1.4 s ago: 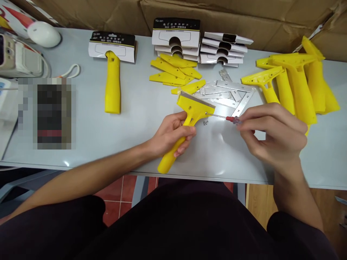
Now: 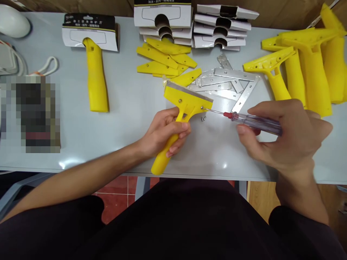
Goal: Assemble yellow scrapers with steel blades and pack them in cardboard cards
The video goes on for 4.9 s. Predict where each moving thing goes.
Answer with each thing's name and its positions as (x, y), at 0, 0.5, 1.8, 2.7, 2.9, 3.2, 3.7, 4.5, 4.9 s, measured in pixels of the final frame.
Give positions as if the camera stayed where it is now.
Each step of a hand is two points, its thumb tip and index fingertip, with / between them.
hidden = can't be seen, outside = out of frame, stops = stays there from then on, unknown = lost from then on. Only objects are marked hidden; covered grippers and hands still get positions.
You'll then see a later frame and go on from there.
yellow scraper with steel blade: (177, 127) (176, 126) (178, 127) (179, 129) (179, 129) (178, 126) (177, 127) (172, 120) (167, 117)
left hand: (198, 126)/(175, 129) (198, 123)/(176, 126) (198, 125)/(175, 129) (199, 127)/(178, 131) (200, 128)/(180, 131) (194, 117)/(182, 130) (190, 115)/(181, 132) (181, 99)/(178, 117) (181, 94)/(172, 112)
right hand: (236, 122)/(242, 119) (235, 122)/(241, 116) (238, 120)/(240, 112) unknown

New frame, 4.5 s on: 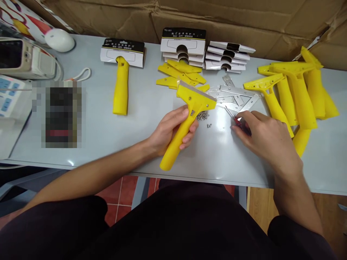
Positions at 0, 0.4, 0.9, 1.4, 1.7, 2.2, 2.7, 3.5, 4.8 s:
yellow scraper with steel blade: (185, 124) (181, 122) (176, 114) (176, 107) (181, 110) (189, 115) (189, 118) (189, 119) (188, 108)
left hand: (196, 107)/(190, 123) (196, 104)/(184, 118) (183, 97)/(170, 103) (190, 101)/(168, 97) (193, 112)/(176, 108) (194, 122)/(186, 125) (194, 124)/(189, 128) (195, 125)/(188, 129) (186, 121)/(202, 109)
right hand: (237, 126)/(239, 122) (236, 122)/(234, 118) (226, 114)/(218, 118) (213, 103)/(209, 110) (221, 101)/(218, 105) (208, 108)/(207, 108) (209, 109)/(208, 110) (208, 110)/(208, 112) (203, 113)/(217, 108)

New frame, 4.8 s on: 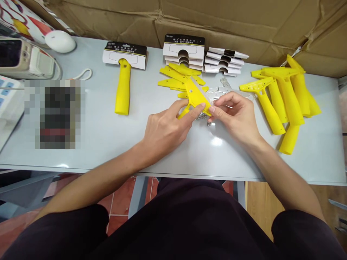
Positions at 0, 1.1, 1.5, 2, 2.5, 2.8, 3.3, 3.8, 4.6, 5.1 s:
yellow scraper with steel blade: (190, 107) (185, 110) (185, 111) (190, 120) (190, 120) (191, 119) (198, 132) (199, 133) (199, 133) (196, 132)
small metal screw: hidden hidden hidden hidden hidden (212, 118) (208, 112) (208, 114) (208, 115) (203, 108)
left hand: (187, 120)/(203, 108) (194, 104)/(192, 88) (191, 103)/(192, 91) (199, 111)/(198, 99) (200, 111)/(198, 98) (201, 113)/(197, 101) (209, 129)/(203, 118) (210, 130)/(204, 120) (208, 129)/(204, 121) (206, 122)/(203, 114)
right hand: (206, 110)/(217, 107) (216, 119)/(211, 122) (212, 121)/(210, 125) (220, 116)/(215, 121) (209, 123)/(207, 128) (214, 117)/(210, 122) (211, 113)/(205, 113) (209, 114)/(204, 114) (211, 114)/(209, 116) (221, 103)/(218, 109)

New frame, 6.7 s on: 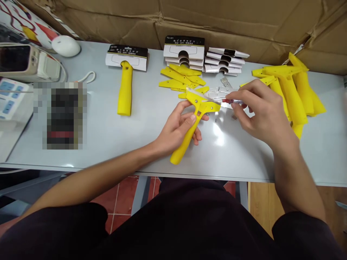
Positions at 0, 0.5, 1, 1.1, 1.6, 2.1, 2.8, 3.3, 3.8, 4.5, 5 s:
clear and red screwdriver: (230, 101) (227, 105) (229, 104) (229, 106) (230, 116) (227, 124) (231, 113) (231, 112) (231, 114) stops
right hand: (235, 104)/(223, 100) (226, 108)/(217, 101) (229, 106)/(219, 101) (230, 106)/(219, 102) (227, 112)/(219, 107) (230, 119)/(217, 127) (232, 111)/(232, 113) (231, 110)/(228, 111) (228, 110)/(236, 111) (229, 114)/(222, 113) (231, 115)/(220, 113)

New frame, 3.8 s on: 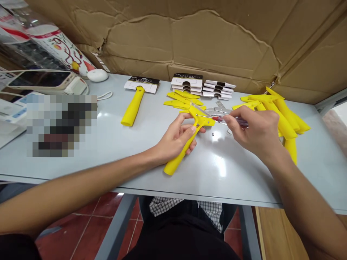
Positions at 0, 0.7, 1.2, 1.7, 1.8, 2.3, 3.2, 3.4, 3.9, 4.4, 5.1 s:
right hand: (222, 116)/(230, 121) (223, 122)/(217, 121) (226, 124)/(216, 122) (224, 126)/(214, 125) (223, 124)/(214, 124) (221, 120)/(223, 122) (222, 123)/(214, 122) (224, 125)/(214, 123) (223, 123)/(213, 124) (225, 121)/(215, 120) (225, 120)/(215, 119)

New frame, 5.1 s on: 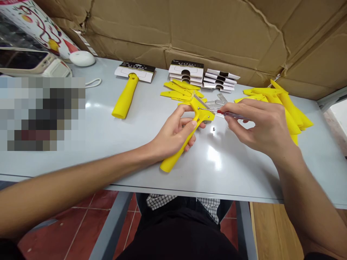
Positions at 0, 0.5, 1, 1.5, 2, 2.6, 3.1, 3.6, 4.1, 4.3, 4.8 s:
right hand: (229, 115)/(218, 113) (228, 115)/(232, 119) (229, 117)/(226, 115) (230, 114)/(233, 117) (234, 117)/(227, 123) (227, 117)/(223, 118) (225, 116)/(227, 113) (226, 118)/(225, 117) (229, 117)/(223, 128) (226, 122)/(218, 127) (223, 121)/(222, 129)

